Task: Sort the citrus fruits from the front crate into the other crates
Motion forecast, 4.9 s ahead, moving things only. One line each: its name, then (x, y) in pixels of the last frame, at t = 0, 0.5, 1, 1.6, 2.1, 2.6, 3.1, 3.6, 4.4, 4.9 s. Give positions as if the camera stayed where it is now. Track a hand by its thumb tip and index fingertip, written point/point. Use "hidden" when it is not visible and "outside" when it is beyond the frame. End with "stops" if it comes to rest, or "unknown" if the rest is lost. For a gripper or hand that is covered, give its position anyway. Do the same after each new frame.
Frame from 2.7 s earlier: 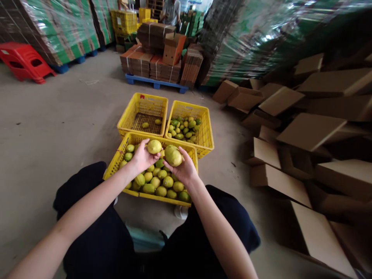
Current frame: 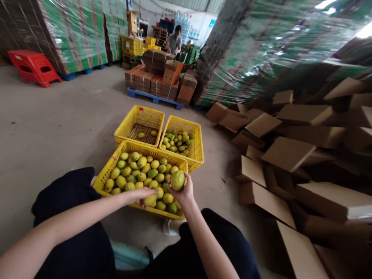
small yellow lemon: (149, 199) (142, 145) (148, 127) stops
large yellow-green lemon: (178, 180) (170, 176) (158, 189) (175, 139) stops
green lemon with dark blemishes: hidden hidden hidden hidden (130, 187) (130, 188) (127, 148) (131, 157) (113, 157) (113, 160)
left hand: (161, 190)/(156, 195) (143, 145)/(144, 149) unknown
right hand: (183, 171)/(176, 173) (178, 169)/(172, 172) (159, 180)/(154, 185) (184, 157)/(182, 156) (168, 158)/(167, 161) (162, 173)/(161, 174) (175, 190)/(175, 193) (166, 189)/(170, 184) (148, 174)/(147, 166) (149, 173)/(148, 164)

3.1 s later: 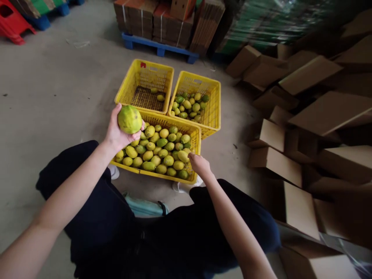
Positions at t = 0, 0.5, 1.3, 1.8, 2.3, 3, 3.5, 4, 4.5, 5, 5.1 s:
green lemon with dark blemishes: (130, 119) (136, 129) (116, 130) (117, 134) (124, 133) (138, 124) (160, 130) (164, 130) (158, 139) (166, 125) (166, 125)
large wrinkled yellow lemon: hidden hidden hidden hidden hidden (166, 130) (181, 137) (185, 138) (177, 146) (187, 135) (187, 135)
left hand: (121, 101)/(145, 117) (131, 113)/(144, 123) (109, 123)/(120, 125) (111, 125)/(120, 128) (119, 125)/(127, 128) (132, 114)/(145, 119) (166, 142)/(161, 122) (167, 139)/(164, 120) (160, 125)/(167, 134) (169, 134)/(160, 117) (167, 129)/(162, 117)
right hand: (187, 159)/(187, 162) (178, 158)/(182, 153) (158, 144)/(157, 136) (158, 143)/(157, 134) (158, 143)/(155, 138) (163, 134)/(169, 123) (172, 147)/(184, 130) (174, 146)/(189, 127) (183, 132)/(169, 145) (175, 142)/(195, 131) (176, 142)/(194, 130)

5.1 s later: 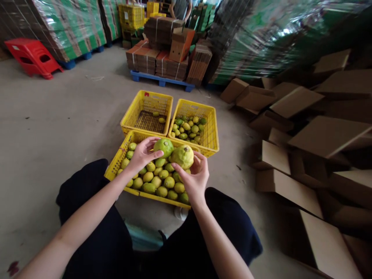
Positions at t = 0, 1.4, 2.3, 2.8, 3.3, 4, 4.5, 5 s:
green lemon with dark blemishes: (163, 148) (147, 153) (150, 171) (180, 155) (180, 158) (177, 161) (181, 161) (182, 162)
large wrinkled yellow lemon: (183, 157) (181, 162) (158, 152) (160, 153) (160, 156) (157, 156) (155, 156) (155, 154)
left hand: (164, 152)/(160, 140) (146, 140)/(152, 143) (153, 146)/(163, 149) (163, 167)/(164, 144) (161, 171)/(165, 146) (156, 143)/(166, 144) (155, 141)/(166, 142) (151, 137)/(161, 140)
right hand: (173, 164)/(189, 153) (189, 151)/(178, 153) (145, 178)/(145, 160) (168, 161)/(180, 144) (168, 162)/(178, 149) (179, 151)/(176, 152) (187, 150)/(179, 150) (186, 151)/(179, 150)

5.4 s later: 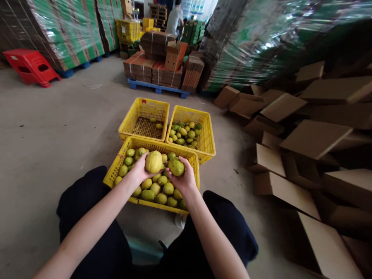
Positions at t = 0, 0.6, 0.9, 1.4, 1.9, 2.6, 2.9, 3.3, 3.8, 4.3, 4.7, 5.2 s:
green lemon with dark blemishes: (176, 167) (173, 165) (179, 160) (181, 160) (170, 163) (166, 163) (158, 163) (163, 154) (161, 158) (161, 159) (160, 163) (158, 156)
large wrinkled yellow lemon: (153, 162) (152, 157) (155, 151) (162, 160) (153, 162) (157, 173) (168, 172) (182, 163) (181, 166) (181, 165) (176, 167) (175, 169)
left hand: (150, 151)/(157, 153) (146, 149)/(156, 152) (156, 148)/(152, 140) (166, 173)/(164, 151) (150, 149)/(156, 151) (154, 155)/(164, 158) (157, 152)/(165, 155) (168, 168)/(163, 146) (163, 168)/(164, 149) (163, 169)/(164, 149) (163, 154)/(164, 161) (156, 144)/(164, 156)
right hand: (178, 157)/(174, 158) (177, 157)/(171, 159) (175, 160)/(182, 153) (174, 169)/(188, 151) (166, 161)/(168, 153) (144, 183)/(156, 165) (161, 173)/(163, 157) (170, 166)/(182, 158) (167, 170)/(184, 154) (167, 171)/(184, 155) (176, 158)/(174, 158) (180, 154)/(168, 163)

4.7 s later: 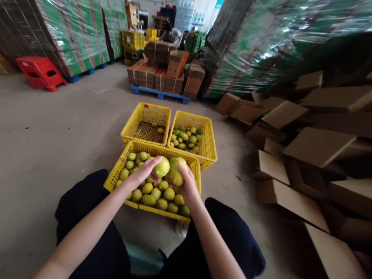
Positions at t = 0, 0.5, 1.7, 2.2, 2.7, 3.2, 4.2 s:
green lemon with dark blemishes: (161, 167) (160, 160) (161, 154) (157, 159) (156, 159) (151, 159) (151, 156)
large wrinkled yellow lemon: (177, 171) (176, 172) (180, 161) (172, 171) (175, 166) (183, 170) (181, 169)
left hand: (164, 157)/(166, 164) (158, 147)/(166, 159) (163, 167)/(160, 146) (164, 159)/(160, 153) (152, 148)/(159, 147) (150, 148)/(160, 149) (147, 149)/(158, 153)
right hand: (178, 161)/(175, 162) (181, 158)/(169, 166) (172, 170)/(186, 156) (165, 173)/(174, 164) (183, 161)/(177, 158) (190, 159)/(178, 158) (188, 160)/(179, 162)

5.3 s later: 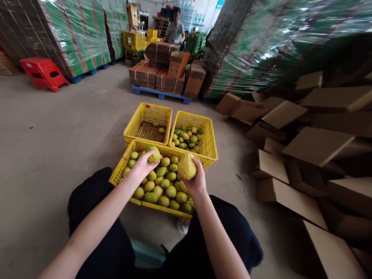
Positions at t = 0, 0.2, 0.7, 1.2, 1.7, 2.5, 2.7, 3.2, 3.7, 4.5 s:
green lemon with dark blemishes: (153, 154) (159, 153) (165, 158) (155, 159) (156, 164) (154, 164) (153, 165) (152, 165) (154, 161) (152, 158)
large wrinkled yellow lemon: (187, 167) (182, 163) (182, 163) (180, 165) (173, 169) (173, 166) (172, 169) (172, 170) (172, 165) (182, 165)
left hand: (157, 150)/(154, 149) (168, 161)/(161, 144) (170, 168)/(168, 146) (152, 151)/(158, 144) (151, 151)/(157, 148) (149, 156)/(155, 153) (148, 150)/(152, 153) (150, 151)/(154, 152) (152, 152)/(155, 149) (150, 151)/(157, 150)
right hand: (192, 157)/(187, 158) (177, 164)/(184, 155) (185, 162)/(189, 158) (186, 161)/(180, 155) (183, 161)/(177, 155) (180, 161)/(173, 158) (177, 160)/(171, 156) (176, 160)/(170, 156) (177, 159)/(174, 158) (188, 158)/(180, 155)

